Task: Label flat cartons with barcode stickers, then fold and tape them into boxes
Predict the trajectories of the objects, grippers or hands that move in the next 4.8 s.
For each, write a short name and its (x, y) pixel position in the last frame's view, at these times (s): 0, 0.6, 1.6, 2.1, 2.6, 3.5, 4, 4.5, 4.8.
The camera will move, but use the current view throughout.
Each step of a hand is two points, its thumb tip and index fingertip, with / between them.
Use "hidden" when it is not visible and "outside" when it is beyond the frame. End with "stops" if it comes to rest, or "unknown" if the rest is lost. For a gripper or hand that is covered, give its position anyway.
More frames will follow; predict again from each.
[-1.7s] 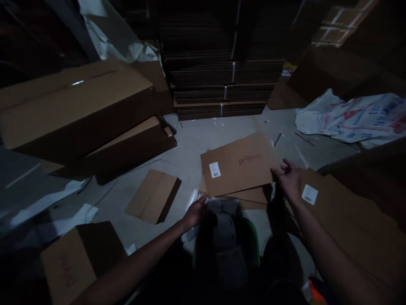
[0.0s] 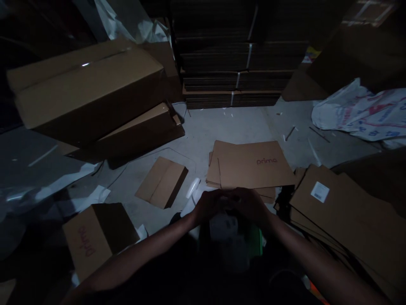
flat brown prima carton: (252, 165) (252, 165) (252, 165) (253, 160) (349, 217) stops
strip of barcode stickers: (224, 224) (226, 228) (228, 229) (221, 226) (226, 214) (230, 214) (226, 214) stops
white barcode sticker: hidden (246, 164) (232, 165) (225, 161) (313, 194) stops
left hand: (228, 202)/(228, 197) (222, 216)/(216, 221) (220, 217)/(216, 220) (221, 211)/(215, 216) (224, 200)/(219, 208) (225, 204)/(215, 207) (217, 200)/(218, 192) stops
right hand: (231, 200)/(229, 200) (247, 163)/(250, 164) (234, 165)/(236, 163) (289, 151)/(289, 151) (342, 183)/(339, 185) (245, 183)/(244, 185) (232, 161)/(234, 166) (230, 162)/(232, 164) (229, 164)/(234, 163)

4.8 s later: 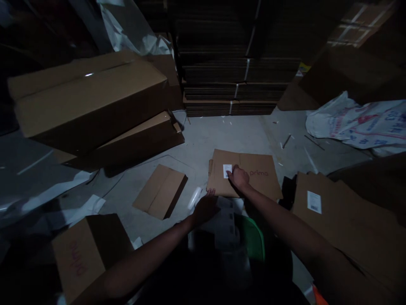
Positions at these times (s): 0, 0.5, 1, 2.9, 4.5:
flat brown prima carton: (244, 175) (246, 171) (284, 154) (352, 228) hidden
white barcode sticker: (227, 171) (224, 170) (257, 169) (316, 202) hidden
white barcode sticker: hidden hidden hidden (227, 179) (320, 201)
right hand: (230, 172)/(235, 171) (275, 176)/(290, 169) (298, 162)/(295, 157) (229, 178)/(231, 180) (352, 225)/(342, 211)

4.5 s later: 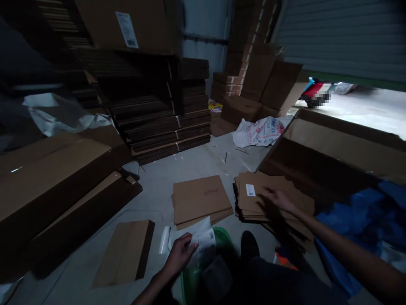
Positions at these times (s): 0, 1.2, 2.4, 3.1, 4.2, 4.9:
flat brown prima carton: (200, 198) (200, 198) (200, 198) (200, 198) (200, 192) (203, 184)
strip of barcode stickers: (203, 243) (201, 235) (202, 247) stops
white barcode sticker: hidden hidden (204, 192) (189, 201) (185, 201) hidden
left hand: (200, 241)/(196, 249) (196, 231)/(197, 229) (192, 236)/(189, 237) (195, 239)/(193, 233) (192, 238)/(190, 240) (193, 248)/(196, 239)

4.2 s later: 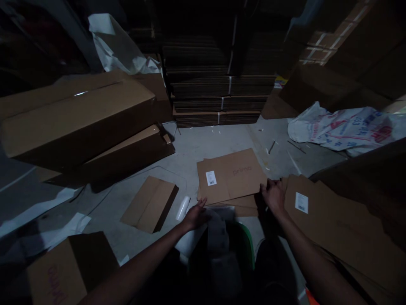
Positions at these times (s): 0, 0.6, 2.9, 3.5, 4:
flat brown prima carton: (232, 176) (252, 173) (325, 229) stops
strip of barcode stickers: (218, 233) (223, 247) (226, 231) (221, 224) (217, 232)
torn white backing paper: hidden hidden (180, 227) (174, 220) (174, 220)
white barcode sticker: (211, 178) hidden (295, 204) stops
left hand: (209, 218)/(206, 219) (213, 239)/(219, 230) (191, 202)/(189, 187) (220, 221)/(212, 197) (215, 213)/(215, 212)
right hand: (263, 184)/(267, 179) (250, 191)/(247, 181) (231, 205)/(227, 213) (229, 205)/(224, 199) (224, 209)/(226, 195)

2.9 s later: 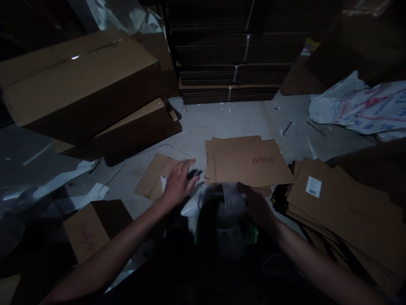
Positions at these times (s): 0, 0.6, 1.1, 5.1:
strip of barcode stickers: (232, 206) (228, 199) (224, 207) (232, 206)
torn white backing paper: (187, 199) (180, 194) stops
left hand: (198, 177)/(196, 164) (227, 197)/(219, 174) (223, 189)/(222, 188) (224, 196)/(222, 202)
right hand: (240, 183)/(234, 190) (238, 183)/(232, 177) (232, 186)/(234, 173) (355, 202)/(349, 195)

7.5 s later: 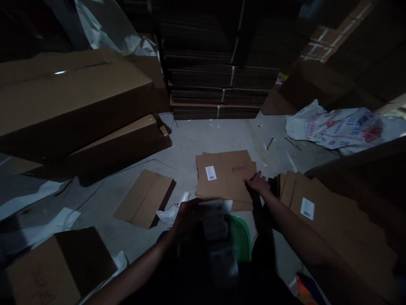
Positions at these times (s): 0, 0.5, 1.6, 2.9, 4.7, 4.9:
flat brown prima carton: (227, 175) (266, 145) (330, 229) (330, 229) hidden hidden
strip of barcode stickers: (216, 223) (219, 223) (217, 223) (218, 229) (224, 235) (219, 237)
white barcode sticker: (211, 173) (239, 164) (307, 211) (307, 211) hidden hidden
white barcode sticker: hidden hidden hidden (213, 182) (310, 203) (310, 203)
left hand: (207, 208)/(207, 208) (210, 214)/(207, 216) (212, 205)/(210, 211) (211, 226)/(213, 223) (222, 219)/(219, 228) (219, 222)/(217, 224)
right hand: (244, 178)/(259, 172) (294, 148)/(295, 141) (214, 204)/(210, 202) (214, 179)/(217, 181) (297, 211)/(293, 204) (229, 214)/(224, 206)

